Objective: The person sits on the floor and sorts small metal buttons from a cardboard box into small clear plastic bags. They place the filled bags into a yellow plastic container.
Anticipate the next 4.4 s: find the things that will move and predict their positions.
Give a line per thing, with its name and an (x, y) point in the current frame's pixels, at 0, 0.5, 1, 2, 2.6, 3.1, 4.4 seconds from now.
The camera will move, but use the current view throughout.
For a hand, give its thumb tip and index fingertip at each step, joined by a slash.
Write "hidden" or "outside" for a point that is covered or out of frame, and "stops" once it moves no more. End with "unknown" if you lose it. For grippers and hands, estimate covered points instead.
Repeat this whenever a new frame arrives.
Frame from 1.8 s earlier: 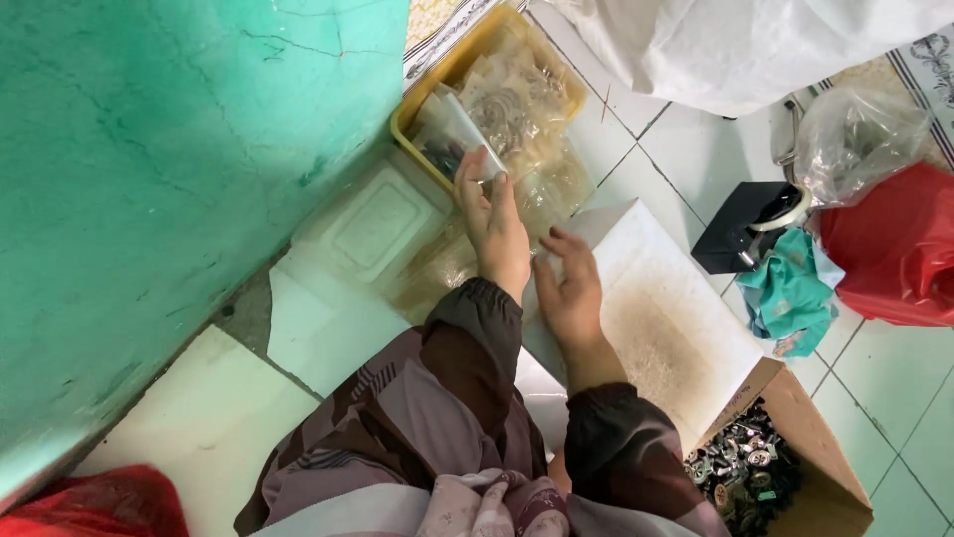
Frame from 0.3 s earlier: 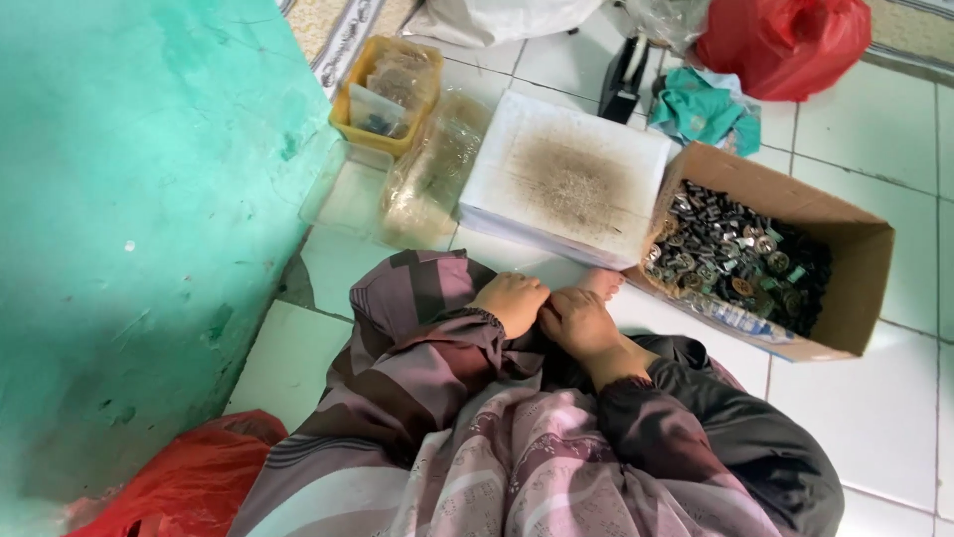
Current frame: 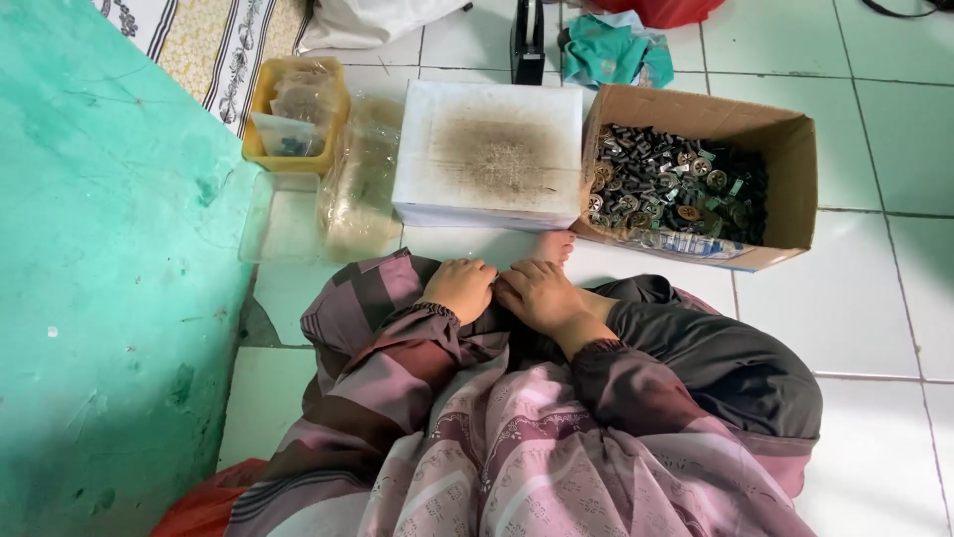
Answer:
left hand: (488, 283)/(490, 277) (504, 304)/(505, 287) (528, 282)/(523, 274) (603, 251)/(610, 225) (602, 244)/(609, 217) stops
right hand: (503, 294)/(505, 275) (522, 313)/(519, 294) (523, 292)/(529, 278) (601, 220)/(602, 186) (651, 213)/(664, 196) (640, 203)/(636, 193) (644, 204)/(652, 200)

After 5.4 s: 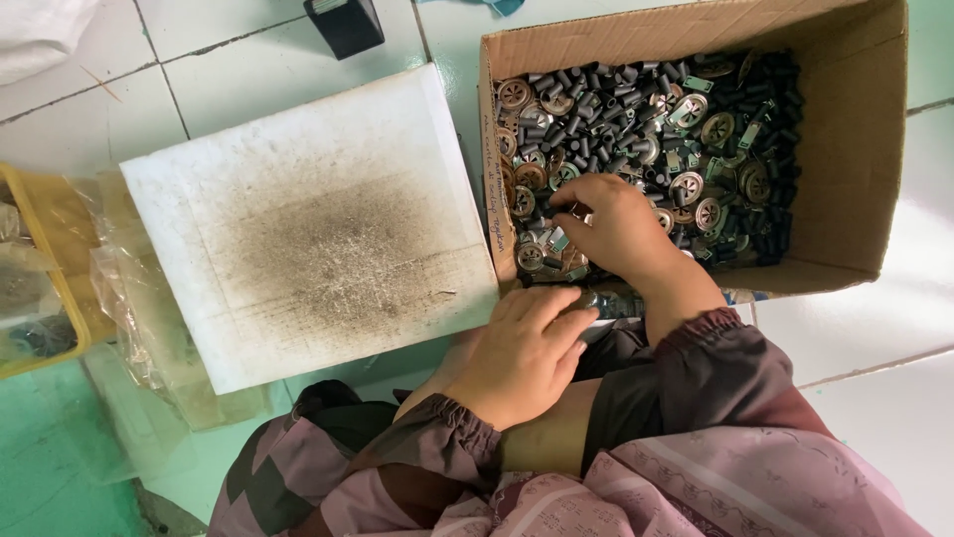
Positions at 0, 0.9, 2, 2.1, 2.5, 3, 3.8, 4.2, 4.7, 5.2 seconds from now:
bunch of small black tubes: (586, 300) (532, 324) (529, 325) (528, 324) (534, 328) (525, 312) (546, 336) (546, 333) (534, 320) (522, 316)
left hand: (583, 341)/(594, 311) (516, 291)/(548, 292) (522, 292)/(544, 299) (523, 293)/(545, 300) (532, 297)/(556, 303) (504, 290)/(535, 263) (539, 307)/(571, 298) (538, 307)/(570, 298) (512, 292)/(555, 280) (492, 286)/(539, 288)
right hand: (563, 217)/(554, 198) (550, 233)/(549, 220) (588, 201)/(582, 192) (611, 187)/(608, 175) (606, 193)/(598, 176) (559, 239)/(542, 227) (548, 226)/(546, 231) (542, 226)/(550, 219) (525, 272)/(524, 256) (600, 175)/(595, 163)

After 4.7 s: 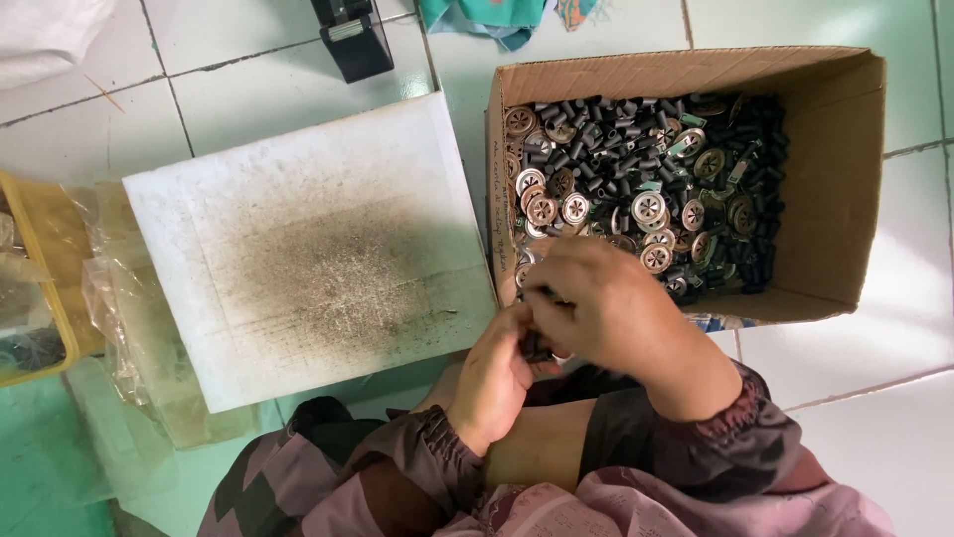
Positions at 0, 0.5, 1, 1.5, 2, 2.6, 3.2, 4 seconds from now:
left hand: (513, 315)/(554, 304) (494, 309)/(539, 312) (529, 319)/(550, 325) (530, 320)/(550, 323) (533, 319)/(553, 322) (533, 321)/(552, 324) (533, 321)/(554, 322) (481, 300)/(540, 289)
right hand: (528, 297)/(527, 281) (599, 204)/(595, 193) (601, 206)/(597, 190) (623, 197)/(634, 182) (605, 210)/(595, 204) (618, 241)/(602, 238) (588, 250)/(599, 237) (595, 220)/(597, 221)

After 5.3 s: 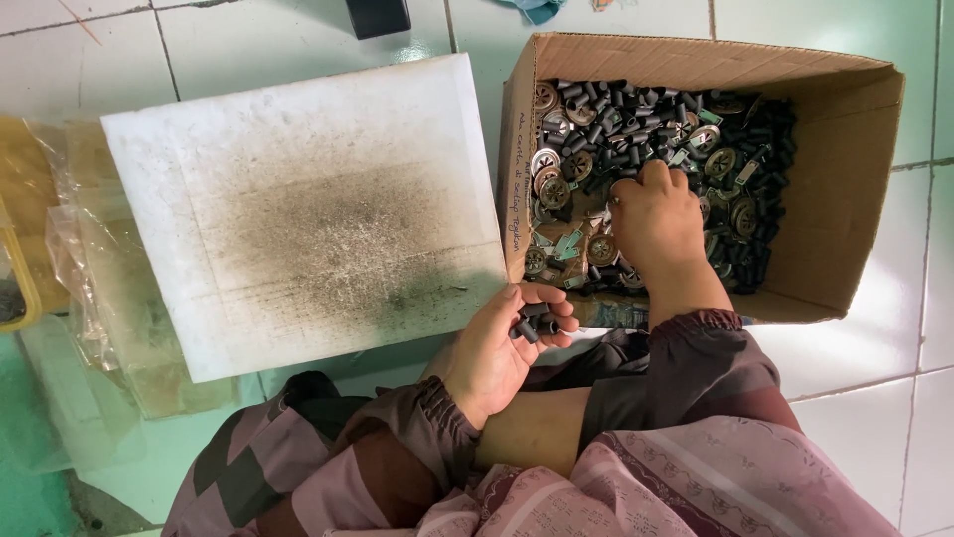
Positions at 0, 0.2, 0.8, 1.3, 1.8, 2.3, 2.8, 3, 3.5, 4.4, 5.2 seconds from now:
bunch of small black tubes: (534, 322) (538, 324) (538, 312) (377, 263) hidden hidden hidden hidden (382, 260) stops
left hand: (515, 287)/(558, 294) (519, 289)/(562, 296) (522, 292)/(540, 290) (326, 266)/(329, 255) (348, 263)/(383, 241) (404, 242)/(406, 232) (388, 289)/(395, 254) (446, 342)/(457, 294) (617, 280)/(654, 282) (554, 240)/(575, 219) (560, 249)/(569, 230)
right hand: (619, 210)/(624, 201) (594, 206)/(598, 194) (575, 204)/(578, 187) (554, 238)/(553, 208) (390, 278)/(382, 246) (394, 281)/(393, 259) (445, 299)/(437, 276) (560, 357)/(552, 338) (652, 189)/(643, 174) (624, 233)/(607, 209) (626, 171)/(633, 152)

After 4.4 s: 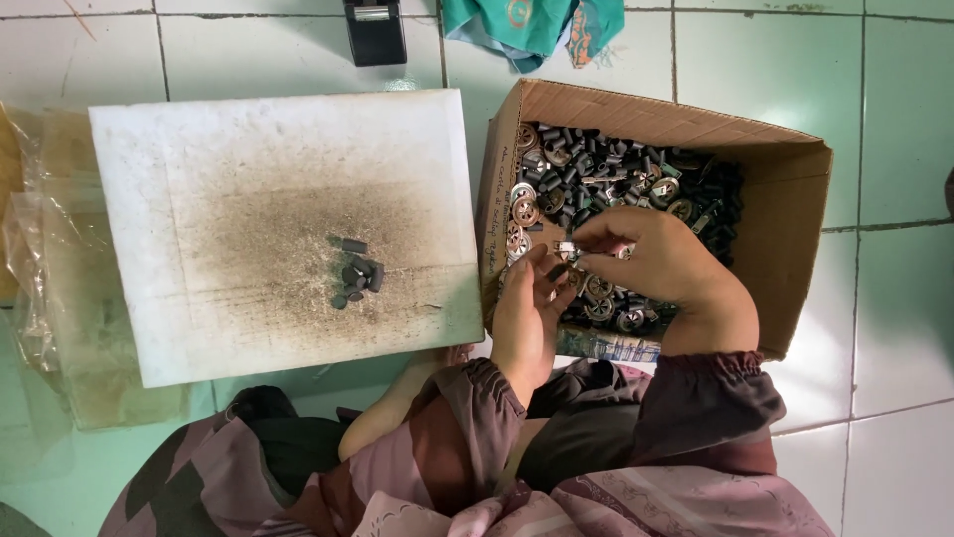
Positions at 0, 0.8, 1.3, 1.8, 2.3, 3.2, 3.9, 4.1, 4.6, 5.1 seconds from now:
right hand: (588, 262)/(574, 239) (593, 210)/(599, 192) (603, 205)/(599, 194) (640, 193)/(625, 189) (581, 217)/(595, 213) (581, 215)/(589, 191) (661, 188)/(685, 165) (623, 183)/(631, 170) (588, 210)/(593, 202) (578, 245)/(569, 244)

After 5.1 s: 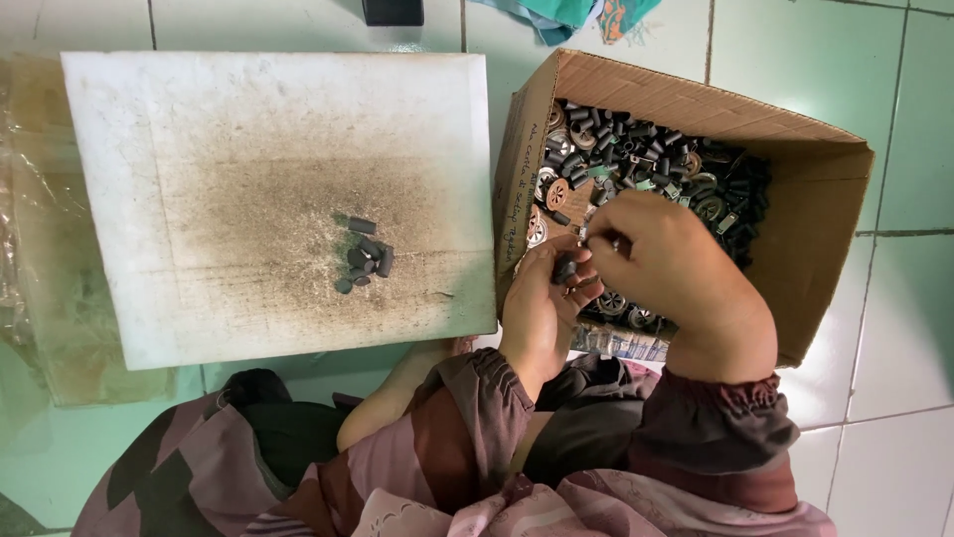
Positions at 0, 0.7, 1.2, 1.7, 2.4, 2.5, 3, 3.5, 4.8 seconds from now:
bunch of small black tubes: (563, 270) (564, 279) (563, 278) (561, 274) (559, 278) (562, 278) (563, 278) (565, 278) (457, 329)
left hand: (545, 253)/(572, 242) (552, 251)/(572, 256) (550, 252)/(571, 252) (537, 250)/(571, 245) (539, 251)/(571, 246) (544, 251)/(572, 249) (547, 252)/(574, 249) (549, 253)/(577, 250) (433, 293)/(470, 292)
right hand: (602, 239)/(591, 238) (615, 201)/(616, 191) (622, 189)/(618, 180) (591, 197)/(597, 191) (603, 244)/(588, 225) (633, 193)/(623, 179) (609, 192)/(617, 181) (665, 170)/(666, 165) (549, 261)/(550, 251)

